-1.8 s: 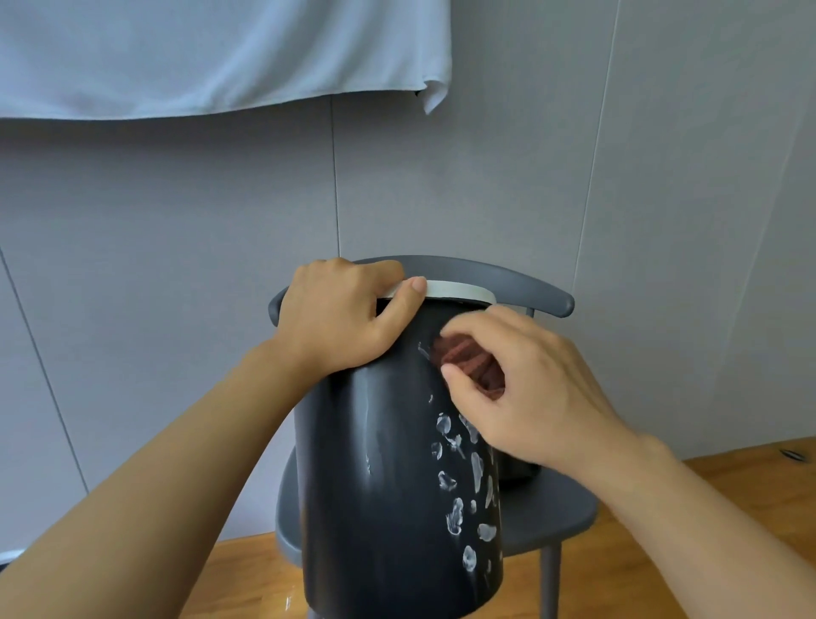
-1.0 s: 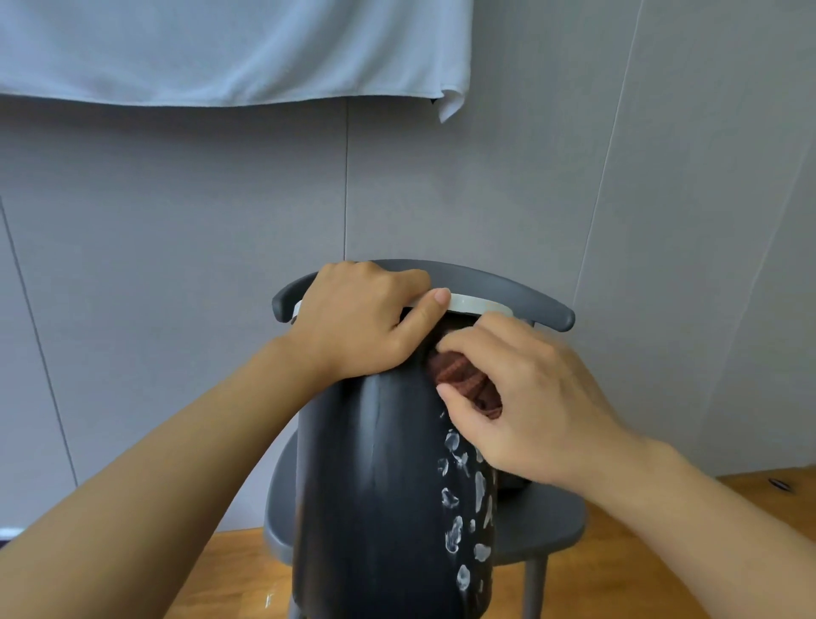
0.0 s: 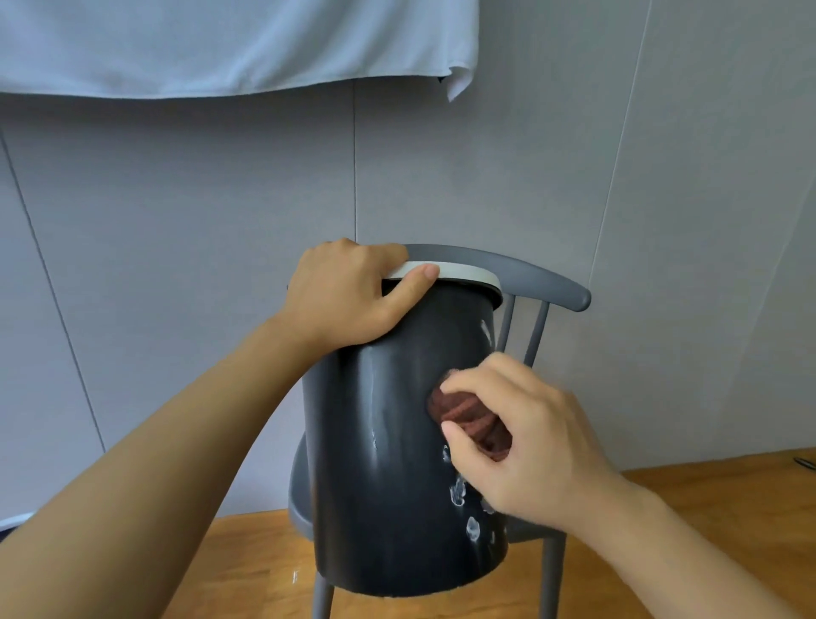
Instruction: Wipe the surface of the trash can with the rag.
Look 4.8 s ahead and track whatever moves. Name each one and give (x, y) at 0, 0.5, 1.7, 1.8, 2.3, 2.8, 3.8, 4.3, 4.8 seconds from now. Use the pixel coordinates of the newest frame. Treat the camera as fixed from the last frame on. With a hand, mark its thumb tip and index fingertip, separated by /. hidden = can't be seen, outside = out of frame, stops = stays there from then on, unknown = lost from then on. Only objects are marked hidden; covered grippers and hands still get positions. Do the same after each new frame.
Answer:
black trash can with pale rim: (400, 431) (410, 428) (419, 413) (414, 413) (403, 405) (401, 399) (384, 405) (386, 413) (404, 423)
brown rag: (469, 416) (487, 390) (518, 488) (505, 476) (500, 566) (500, 593) (524, 490) (526, 456) (554, 432)
left hand: (426, 266)/(369, 287) (432, 268)/(373, 285) (447, 264)/(388, 280) (438, 263)/(380, 281) (411, 257)/(356, 277) (403, 255)/(351, 280) (385, 243)/(349, 266) (407, 250)/(378, 270) (437, 257)/(375, 275)
right hand: (445, 432)/(440, 399) (466, 394)/(464, 358) (496, 507)/(489, 461) (484, 494)/(477, 446) (479, 587)/(473, 561) (479, 618)/(473, 590) (502, 495)/(495, 466) (506, 459)/(496, 431) (534, 434)/(523, 403)

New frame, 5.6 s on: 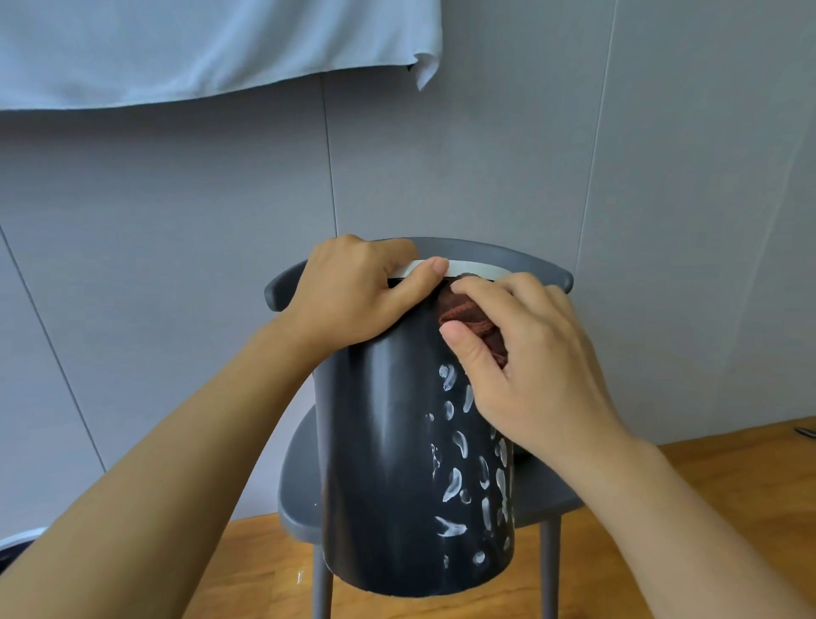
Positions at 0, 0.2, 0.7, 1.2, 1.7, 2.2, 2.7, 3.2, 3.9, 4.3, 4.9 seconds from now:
black trash can with pale rim: (414, 431) (414, 435) (414, 434) (410, 425) (401, 407) (411, 414) (417, 408) (413, 396) (410, 394) (404, 391) (412, 398)
brown rag: (472, 319) (468, 337) (485, 331) (475, 375) (472, 464) (471, 405) (483, 414) (476, 509) (488, 563) (473, 466) (482, 410)
left hand: (436, 256)/(380, 285) (441, 260)/(383, 288) (435, 258)/(382, 288) (433, 256)/(377, 282) (413, 248)/(359, 276) (450, 256)/(387, 278) (452, 252)/(390, 272) (441, 247)/(382, 266) (430, 245)/(372, 268) (421, 244)/(364, 268) (433, 248)/(375, 272)
right hand: (455, 324)/(458, 287) (452, 344)/(458, 313) (463, 327)/(470, 306) (454, 377)/(455, 355) (444, 470)/(439, 452) (446, 409)/(445, 385) (457, 412)/(455, 395) (448, 521)/(450, 509) (461, 577)/(464, 563) (448, 480)/(445, 454) (460, 406)/(456, 384)

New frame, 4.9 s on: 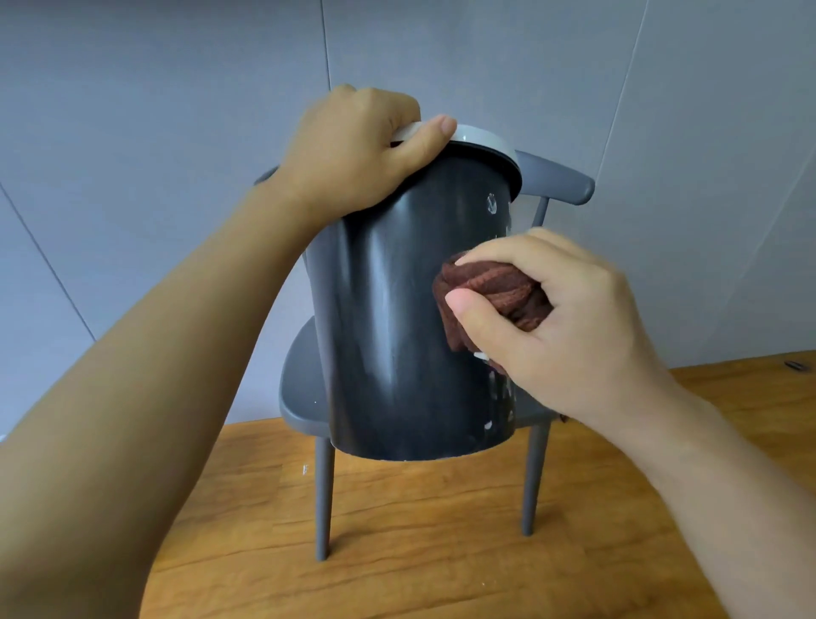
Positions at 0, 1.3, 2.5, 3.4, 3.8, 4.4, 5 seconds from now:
black trash can with pale rim: (413, 294) (404, 286) (400, 294) (396, 296) (402, 298) stops
brown rag: (490, 296) (466, 392) (537, 339) (484, 313) (492, 268) (472, 287) (464, 339)
left hand: (444, 117)/(375, 148) (423, 115)/(351, 142) (408, 114)/(392, 147) (400, 112)/(385, 160) (407, 112)/(393, 149) (433, 111)/(407, 148) (430, 109)/(398, 145)
right hand: (465, 290)/(462, 270) (435, 394)/(438, 379) (521, 316)/(511, 303) (456, 327)/(485, 254) (466, 291)/(499, 219) (452, 310)/(463, 244) (443, 354)/(475, 293)

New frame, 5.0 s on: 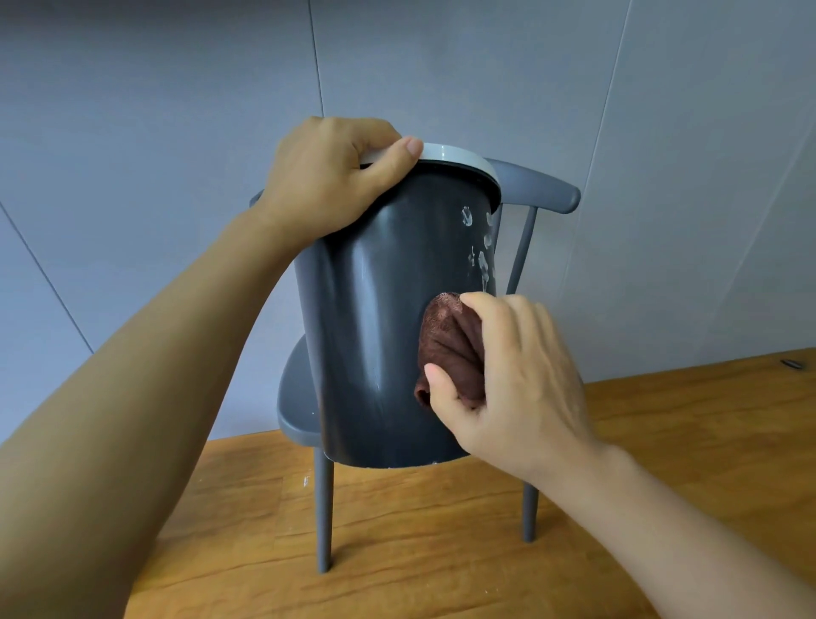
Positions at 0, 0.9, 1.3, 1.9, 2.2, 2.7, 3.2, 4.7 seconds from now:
black trash can with pale rim: (396, 308) (392, 305) (393, 301) (396, 302) (393, 302) (394, 305) (367, 314) (412, 335)
brown rag: (453, 348) (470, 457) (477, 388) (460, 441) (495, 449) (476, 483) (506, 357) (463, 249)
left hand: (413, 132)/(386, 165) (394, 133)/(370, 168) (395, 133)/(366, 168) (405, 136)/(374, 171) (399, 133)/(364, 171) (397, 135)/(390, 160) (358, 127)/(353, 146) (423, 143)/(369, 182)
right hand: (432, 364)/(463, 304) (475, 475)/(451, 428) (456, 399)/(467, 341) (452, 462)/(435, 408) (483, 461)/(467, 414) (464, 500)/(446, 454) (484, 362)/(487, 314) (429, 264)/(452, 212)

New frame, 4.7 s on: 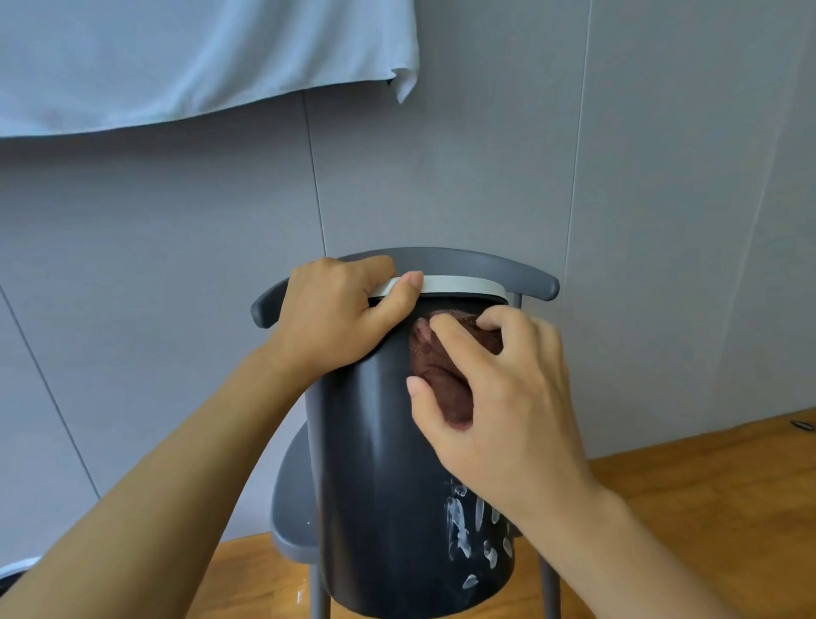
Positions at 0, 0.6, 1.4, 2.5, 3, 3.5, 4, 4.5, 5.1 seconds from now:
black trash can with pale rim: (407, 449) (408, 449) (407, 442) (410, 439) (407, 428) (396, 419) (396, 417) (399, 415) (403, 410)
brown rag: (450, 364) (455, 358) (477, 411) (486, 411) (486, 440) (490, 495) (496, 535) (493, 566) (507, 583)
left hand: (408, 270)/(361, 302) (420, 275)/(369, 304) (416, 269)/(370, 298) (412, 270)/(365, 297) (405, 267)/(358, 295) (392, 264)/(345, 294) (387, 263)/(342, 296) (409, 271)/(349, 293) (416, 270)/(352, 289)
right hand: (419, 381)/(438, 328) (447, 366)/(443, 334) (462, 425)/(446, 406) (466, 412)/(454, 371) (467, 445)/(451, 404) (467, 508)/(448, 473) (471, 546)/(450, 517) (468, 575)/(447, 544) (483, 592)/(457, 553)

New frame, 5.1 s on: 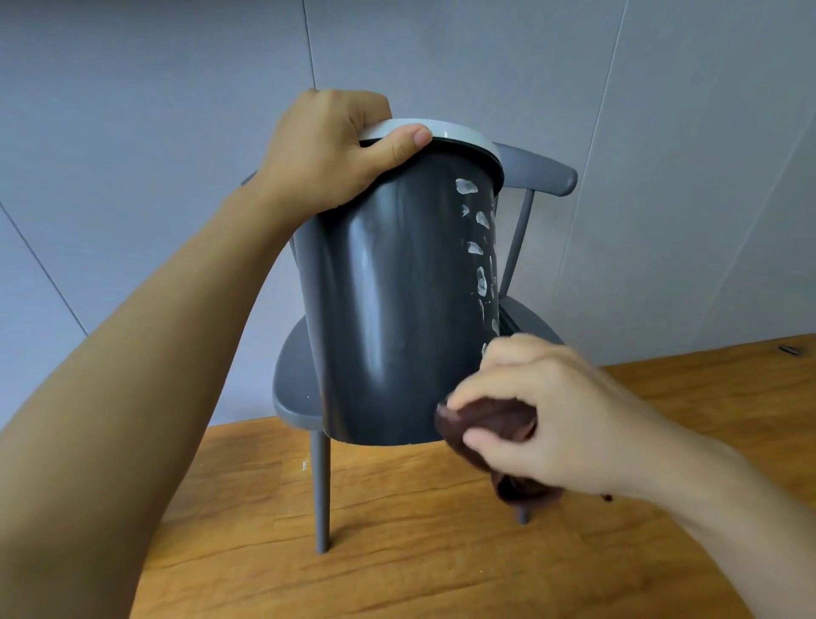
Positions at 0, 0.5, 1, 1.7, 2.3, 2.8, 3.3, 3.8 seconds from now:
black trash can with pale rim: (400, 285) (402, 284) (404, 284) (400, 286) (399, 286) (396, 293) (394, 308) (387, 310)
brown rag: (491, 434) (509, 447) (494, 473) (560, 368) (470, 477) (543, 355) (511, 288) (464, 286)
left hand: (421, 125)/(348, 147) (429, 123)/(356, 146) (436, 124)/(359, 144) (419, 123)/(345, 146) (420, 125)/(346, 148) (401, 124)/(356, 156) (395, 108)/(377, 139) (406, 111)/(338, 145)
right hand: (467, 439)/(446, 409) (486, 456)/(467, 422) (470, 481)/(452, 456) (531, 347)/(540, 321) (450, 489)/(449, 459) (517, 332)/(520, 309) (493, 271)/(508, 245) (470, 299)/(468, 242)

